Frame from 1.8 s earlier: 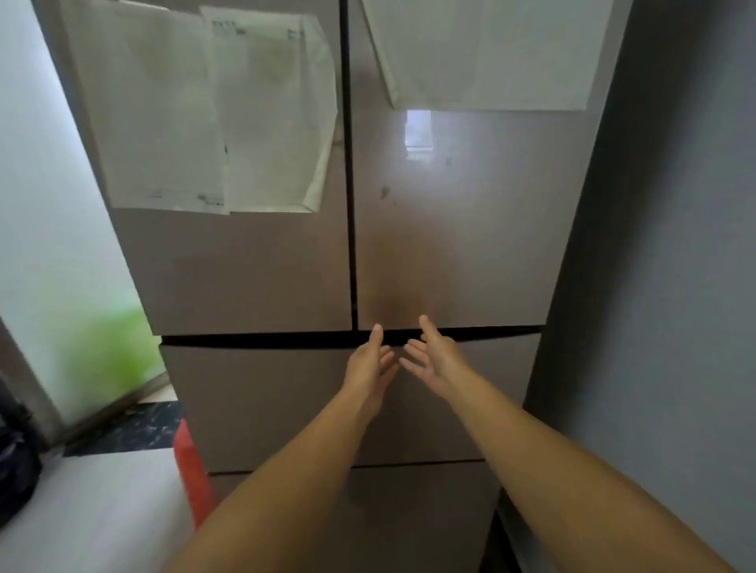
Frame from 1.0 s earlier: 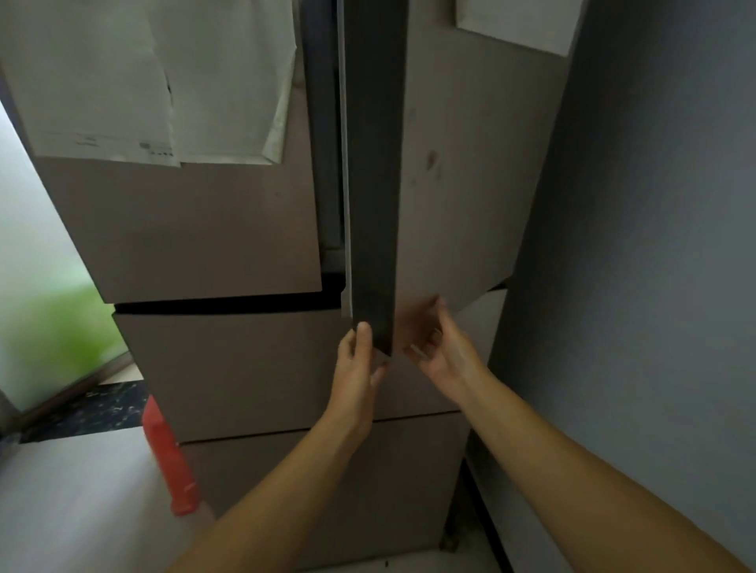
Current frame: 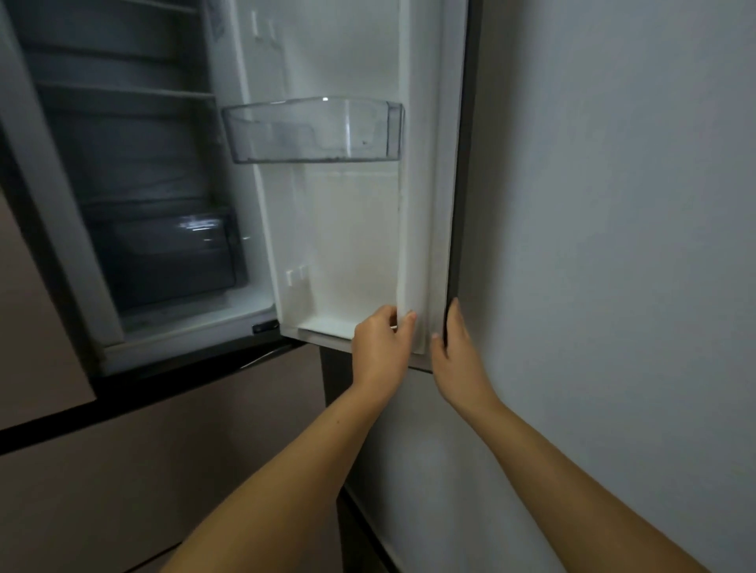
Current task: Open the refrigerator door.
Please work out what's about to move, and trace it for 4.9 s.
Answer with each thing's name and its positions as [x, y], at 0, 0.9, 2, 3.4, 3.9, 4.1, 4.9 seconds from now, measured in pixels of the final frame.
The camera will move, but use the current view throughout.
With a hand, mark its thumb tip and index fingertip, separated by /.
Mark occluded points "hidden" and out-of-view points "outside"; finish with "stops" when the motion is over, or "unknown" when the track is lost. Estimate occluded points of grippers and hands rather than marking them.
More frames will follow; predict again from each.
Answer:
right-hinged upper refrigerator door: [354, 165] [313, 179] [313, 179] hidden hidden hidden hidden
left-hinged upper refrigerator door: [30, 331] outside outside hidden hidden hidden hidden
left hand: [409, 308]/[407, 331] [46, 297]/[52, 302] outside unknown
right hand: [432, 333]/[452, 298] [63, 334]/[78, 310] [82, 377]/[63, 385] outside unknown

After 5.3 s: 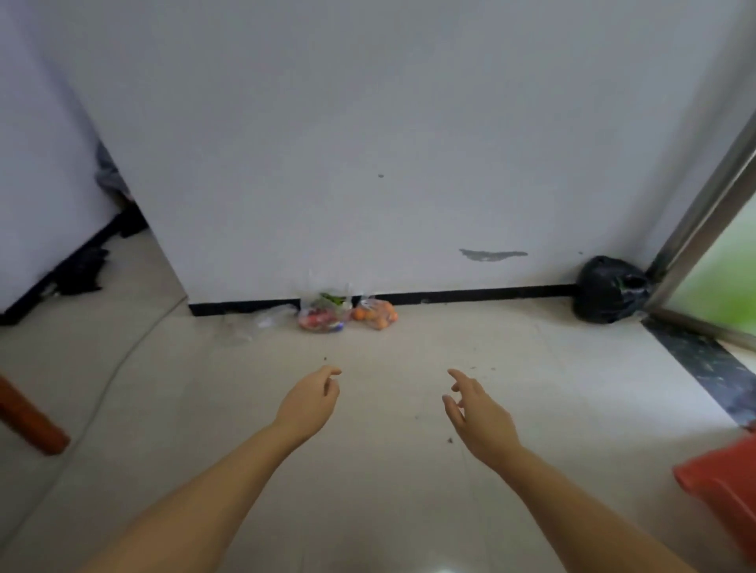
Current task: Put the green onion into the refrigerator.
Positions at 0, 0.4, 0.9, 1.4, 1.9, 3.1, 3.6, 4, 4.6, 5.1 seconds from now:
leafy cilantro with long root: [333, 299] [333, 299] [333, 299] [333, 299] [333, 299] [333, 299] [336, 308] [328, 303] [320, 288] [313, 298]
plastic bag of soda cans: [325, 314] [325, 314] [325, 314] [325, 314] [325, 314] [321, 304] [318, 296] stops
left hand: [333, 380]/[341, 373] [334, 316]/[338, 317] [312, 260]/[314, 262] [306, 245]/[310, 249] [324, 287]/[327, 289] [332, 294]/[339, 293] [331, 309]/[335, 306] [328, 303]/[336, 300] [320, 282]/[320, 283] [321, 290]/[321, 290]
right hand: [444, 393]/[448, 365] [392, 314]/[393, 304] [344, 258]/[345, 256] [330, 244]/[331, 245] [329, 292]/[327, 291] [346, 299]/[344, 301] [341, 309]/[341, 309] [343, 311]/[342, 311] [338, 304]/[339, 307] [341, 312]/[334, 312]

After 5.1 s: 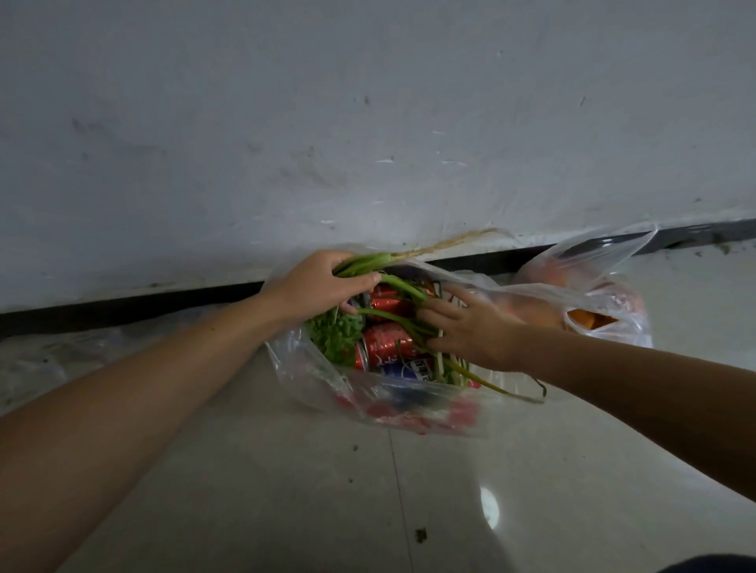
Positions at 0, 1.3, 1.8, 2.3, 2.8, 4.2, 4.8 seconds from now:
leafy cilantro with long root: [340, 301] [325, 204] hidden hidden hidden hidden hidden
bunch of thick green onions: [431, 331] [686, 14] hidden hidden hidden hidden hidden
left hand: [383, 277]/[387, 278] [355, 186]/[343, 213] unknown
right hand: [459, 343]/[422, 337] [562, 48]/[629, 62] unknown

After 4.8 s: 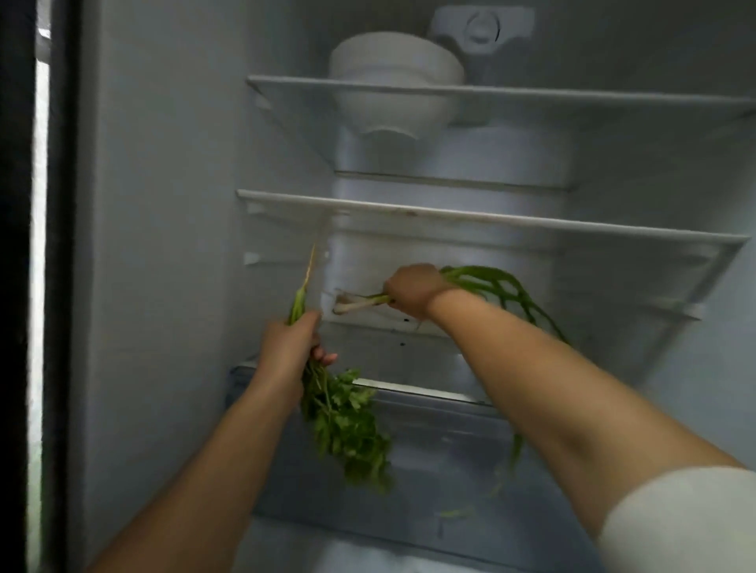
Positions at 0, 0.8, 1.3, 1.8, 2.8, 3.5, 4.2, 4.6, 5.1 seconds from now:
leafy cilantro with long root: [331, 396] [326, 394] [405, 332] [419, 339] [437, 347] stops
bunch of thick green onions: [455, 284] [481, 341] stops
left hand: [317, 312]/[311, 328] [318, 312]/[313, 329] [340, 254]/[363, 276] [346, 326]/[351, 333] outside unknown
right hand: [386, 291]/[391, 294] [349, 304]/[359, 305] [388, 322]/[377, 321] [431, 352]/[428, 346] [249, 554]/[259, 538] unknown

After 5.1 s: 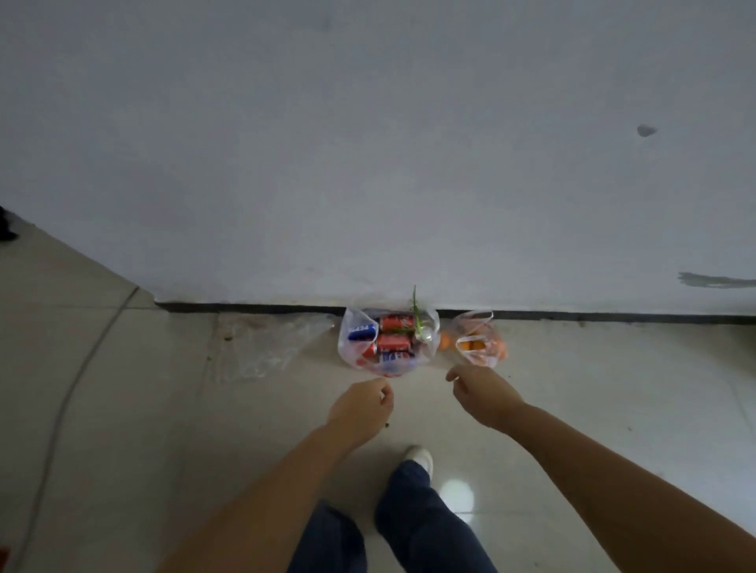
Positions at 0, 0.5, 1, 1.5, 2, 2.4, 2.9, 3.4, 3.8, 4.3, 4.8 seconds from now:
thin bent green onion: [417, 319] [417, 319] [417, 319] [411, 325] [395, 303] [477, 261] outside hidden hidden hidden hidden
left hand: [388, 390]/[388, 403] [401, 333]/[399, 340] [408, 333]/[418, 313] [412, 329]/[419, 326] [397, 310]/[397, 315] [498, 288]/[476, 293] outside unknown
right hand: [457, 382]/[448, 376] [418, 336]/[419, 337] [430, 323]/[431, 315] [437, 324]/[437, 325] [443, 325]/[437, 325] [535, 325]/[532, 314] outside unknown

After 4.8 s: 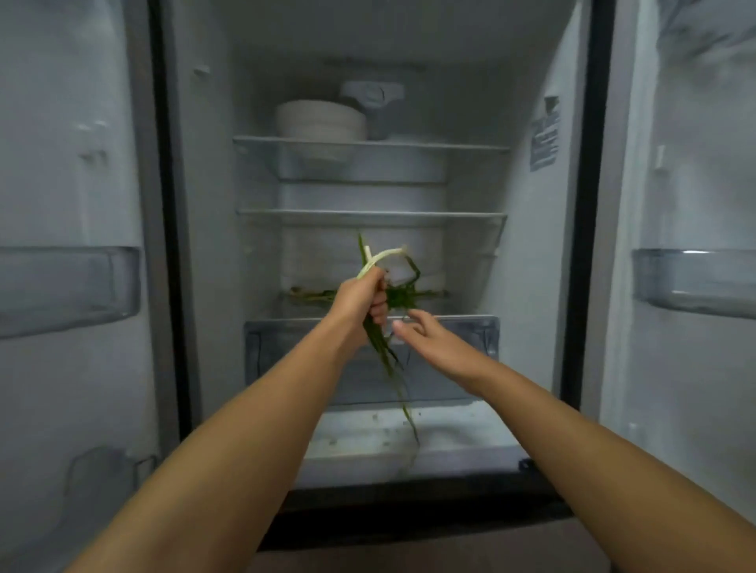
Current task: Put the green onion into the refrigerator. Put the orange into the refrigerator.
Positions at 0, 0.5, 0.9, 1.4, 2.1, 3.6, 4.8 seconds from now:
thin bent green onion: [372, 307] [363, 268] [344, 294] [347, 299] [347, 299] hidden hidden
left hand: [385, 275]/[382, 287] [355, 254]/[357, 257] [322, 293]/[326, 292] [326, 282]/[333, 282] [277, 440]/[286, 422] unknown
right hand: [389, 320]/[401, 310] [378, 269]/[384, 280] [367, 290]/[355, 282] [362, 273]/[363, 268] [308, 375]/[301, 364] unknown

